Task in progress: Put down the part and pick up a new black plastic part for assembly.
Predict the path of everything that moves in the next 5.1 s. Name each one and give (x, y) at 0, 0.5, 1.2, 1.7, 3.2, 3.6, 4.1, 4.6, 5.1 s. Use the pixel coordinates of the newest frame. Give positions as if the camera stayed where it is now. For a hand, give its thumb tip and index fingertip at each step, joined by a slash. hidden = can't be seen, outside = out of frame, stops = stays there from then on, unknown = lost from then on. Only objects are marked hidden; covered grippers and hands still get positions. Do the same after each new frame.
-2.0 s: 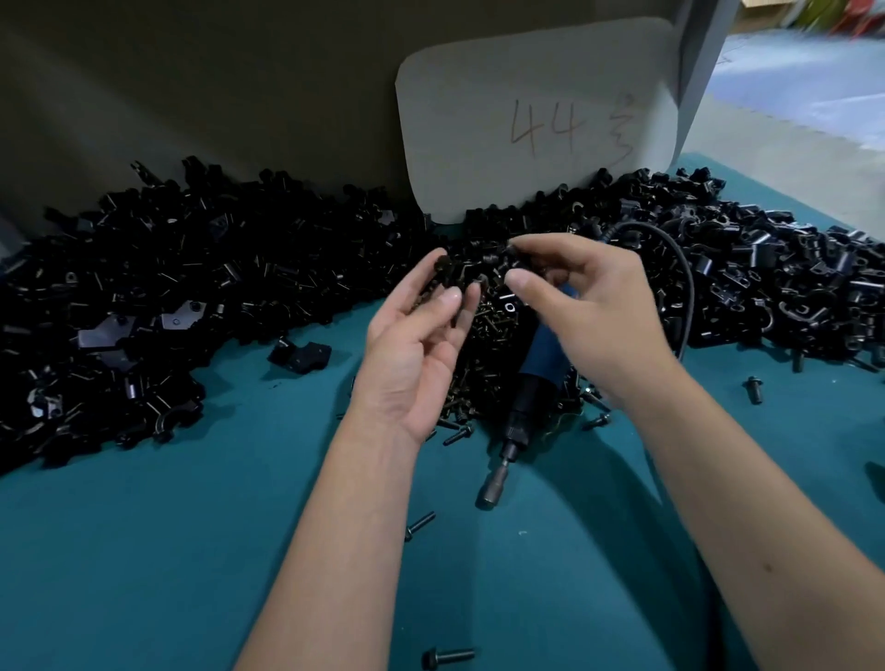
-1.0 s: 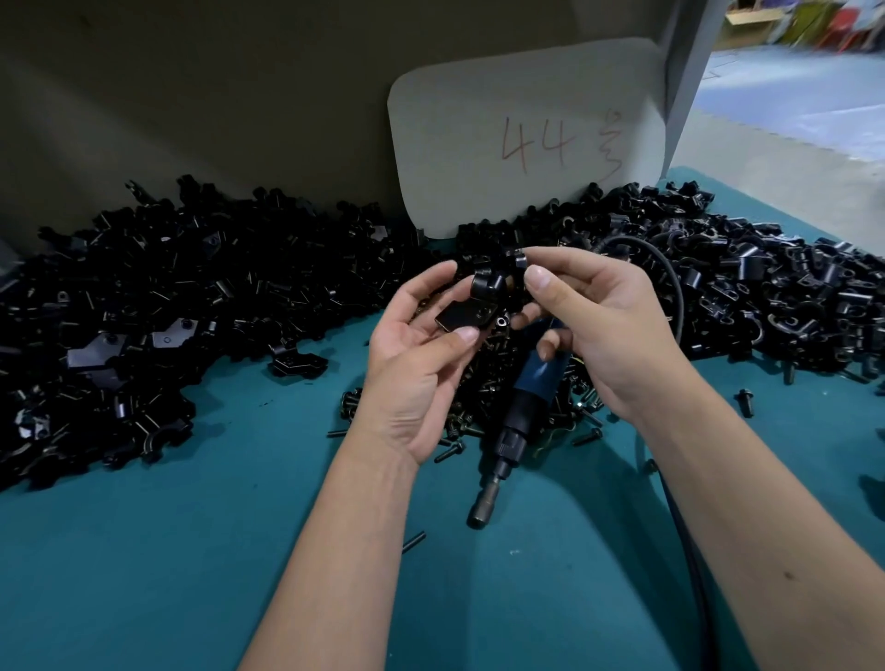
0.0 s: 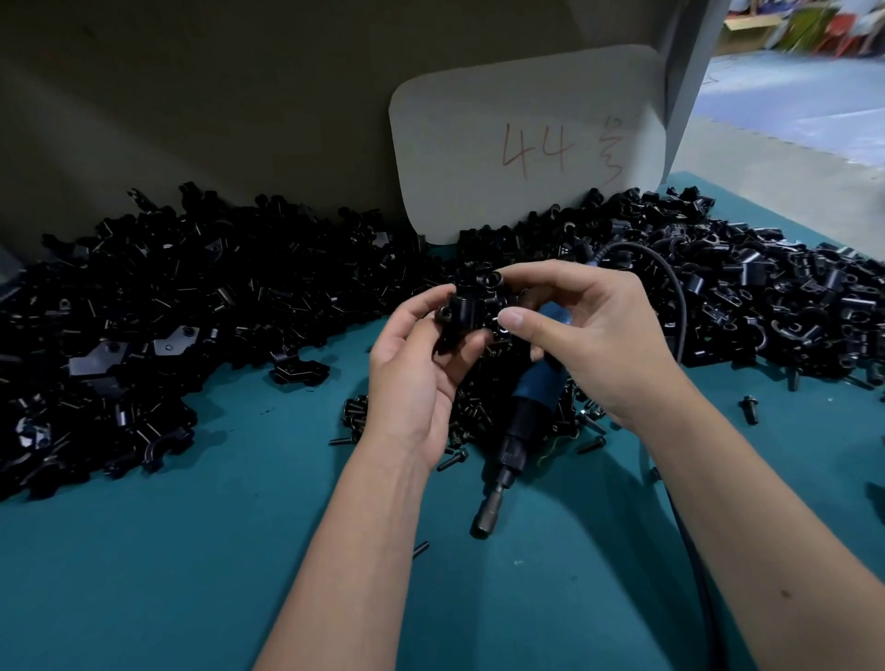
black clamp body: (459, 318) (483, 330) (478, 332) (407, 329) (473, 327) stops
black curved clamp cap: (492, 292) (491, 299) (478, 295) (410, 297) (473, 301) (469, 298) (470, 306) (468, 307) (467, 313)
left hand: (445, 319)/(457, 293) (518, 341)/(496, 325) (483, 313)/(478, 298) (399, 299)/(397, 298) (481, 323)/(476, 306) (469, 314)/(470, 297) (481, 335)/(471, 307) (482, 337)/(470, 300) (481, 339)/(464, 314)
right hand: (501, 315)/(500, 275) (503, 309)/(495, 277) (499, 307)/(494, 282) (461, 416)/(451, 387) (494, 303)/(491, 293) (491, 313)/(482, 288) (496, 303)/(483, 296) (490, 294)/(505, 334) (493, 319)/(483, 314)

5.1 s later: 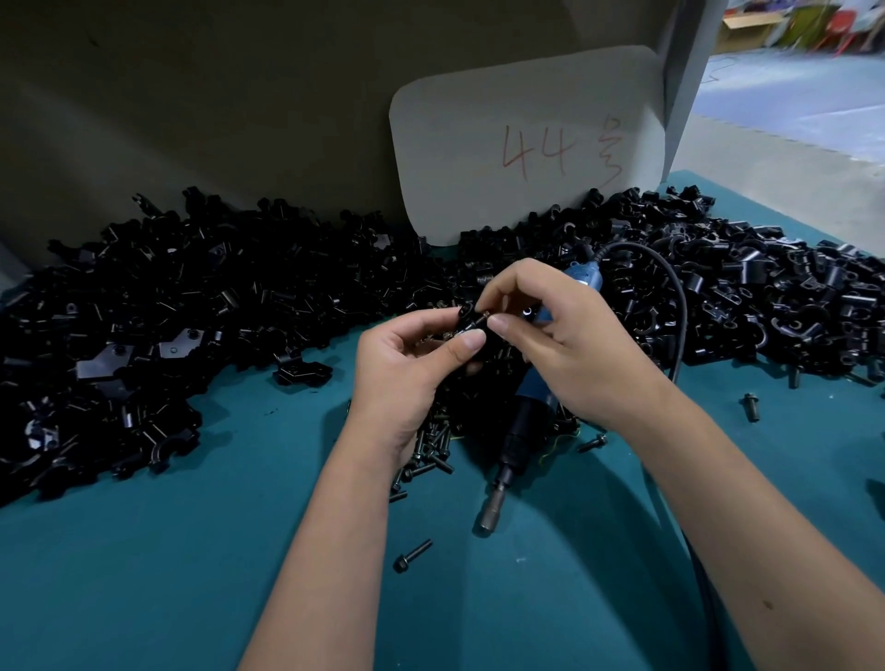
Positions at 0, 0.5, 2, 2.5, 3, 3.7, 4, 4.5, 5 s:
black clamp body: (467, 327) (473, 326) (489, 334) (491, 324) stops
black curved clamp cap: (467, 314) (477, 314) hidden hidden (492, 299) (493, 307) (502, 309) (497, 305) (493, 308)
dark metal screw: (483, 318) (485, 313) hidden hidden (468, 293) (474, 302) (483, 303) (478, 301) (475, 305)
dark metal screw: hidden hidden hidden hidden (598, 412) (571, 349) (532, 306) (528, 317) (523, 308)
left hand: (482, 340)/(465, 315) (495, 339)/(476, 313) (515, 344)/(501, 313) (515, 330)/(501, 300) (486, 313)/(482, 309) (513, 333)/(481, 315) (519, 334)/(486, 313) (517, 335)/(489, 311) (516, 341)/(496, 314)
right hand: (493, 320)/(483, 314) (491, 287)/(509, 342) (496, 290)/(531, 348) (504, 289)/(534, 334) (600, 403)/(616, 404) (585, 357)/(584, 369) (537, 300)/(539, 316) (534, 317)/(542, 332) (534, 308)/(518, 308)

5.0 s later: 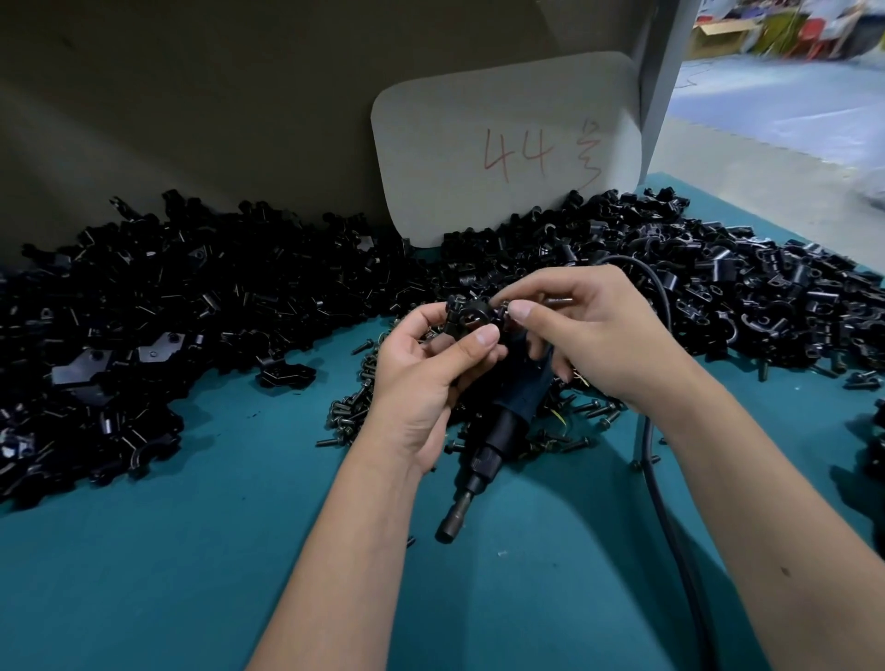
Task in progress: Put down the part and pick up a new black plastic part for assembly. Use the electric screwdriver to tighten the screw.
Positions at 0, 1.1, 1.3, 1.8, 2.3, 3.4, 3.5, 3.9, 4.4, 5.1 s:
blue electric screwdriver: (520, 392) (520, 392) (520, 392) (520, 392) (520, 392) (520, 392) (520, 392) (520, 392) (520, 385) (606, 251)
black clamp body: (470, 322) (458, 314) (456, 317) (447, 313) (455, 317) (456, 321) (447, 312) (453, 317) (440, 345) (424, 355)
black curved clamp cap: (473, 307) (457, 295) (453, 298) (447, 294) (453, 299) (455, 304) (449, 296) (455, 300) (450, 322) hidden
dark metal screw: (455, 304) (439, 289) (446, 292) (429, 290) (442, 293) (442, 298) (431, 293) (441, 296) hidden hidden
dark metal screw: (502, 307) (483, 286) (480, 287) (472, 288) hidden hidden (473, 293) (475, 297) hidden hidden
left hand: (495, 339)/(476, 314) (480, 324)/(471, 294) (487, 328)/(480, 299) (469, 321)/(457, 293) (478, 327)/(466, 300) (485, 334)/(467, 305) (474, 330)/(456, 302) (483, 336)/(465, 309) (443, 298)/(459, 314) (432, 317)/(434, 343)
right hand: (513, 307)/(497, 307) (486, 281)/(458, 281) (474, 290)/(487, 300) (478, 280)/(457, 283) (475, 282)/(482, 296) (479, 290)/(490, 310) (484, 296)/(476, 297) (477, 301)/(488, 307) (485, 330)/(576, 308) (618, 189)/(597, 213)

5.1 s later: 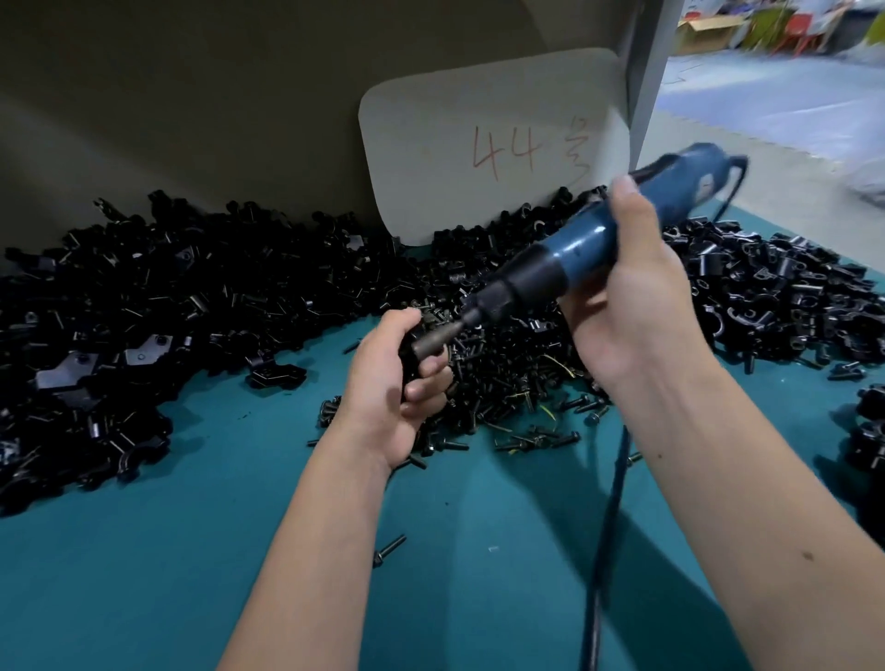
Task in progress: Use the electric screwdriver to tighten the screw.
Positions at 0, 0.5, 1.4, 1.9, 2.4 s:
blue electric screwdriver: (588, 246) (566, 319) (645, 264) (636, 269) (633, 269)
black clamp body: (413, 353) (416, 349) (429, 355) stops
left hand: (421, 315)/(423, 341) (419, 328)/(405, 342) (453, 353)/(445, 368) (461, 358)/(452, 373) (464, 361)/(453, 374)
right hand: (602, 185)/(582, 209) (530, 247)/(543, 265) (647, 173)/(664, 200) (641, 200)/(682, 226) (617, 209)/(634, 236)

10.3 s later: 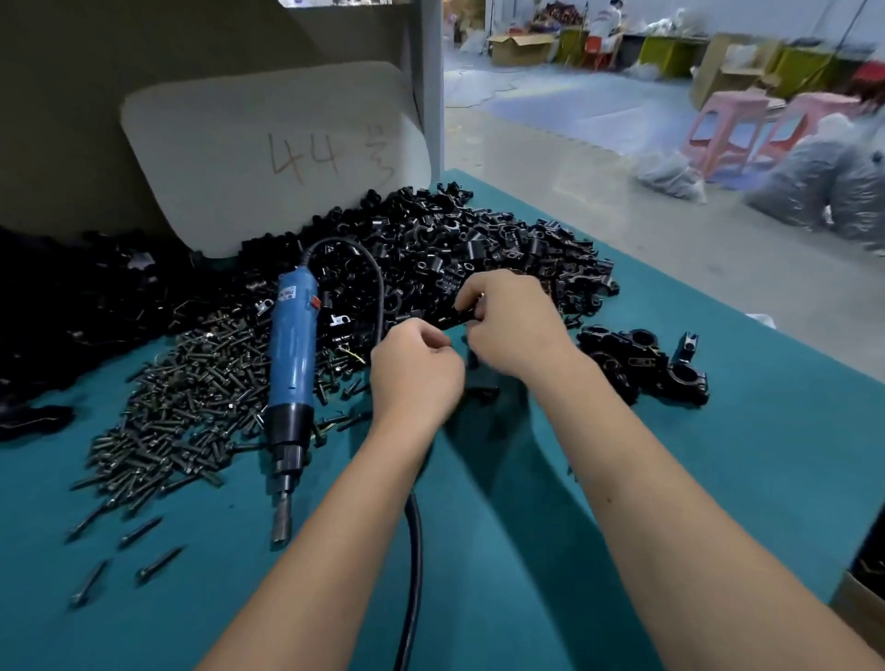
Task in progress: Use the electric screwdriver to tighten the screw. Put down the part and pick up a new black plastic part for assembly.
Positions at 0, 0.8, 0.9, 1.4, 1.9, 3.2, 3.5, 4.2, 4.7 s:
black clamp body: (36, 421) (36, 421) (36, 421) (36, 421) hidden (179, 359) (185, 341) (172, 346) (186, 353)
black curved clamp cap: hidden (408, 329) (399, 321) (310, 322) (199, 323) (232, 309) (246, 318) (243, 304) (253, 300)
left hand: (434, 360)/(453, 342) (389, 350)/(395, 330) (383, 341)/(388, 322) (266, 299)/(260, 300) (65, 458)/(57, 382) (217, 375)/(148, 333) (165, 336)/(161, 327) (179, 336)/(171, 321) (214, 355)/(187, 327)
right hand: (482, 324)/(455, 309) (407, 332)/(422, 327) (400, 310)/(422, 321) (289, 276)/(328, 303) (193, 332)/(190, 313) (228, 295)/(194, 299) (238, 308)/(208, 293) (233, 291)/(220, 278) (215, 297)/(257, 275)

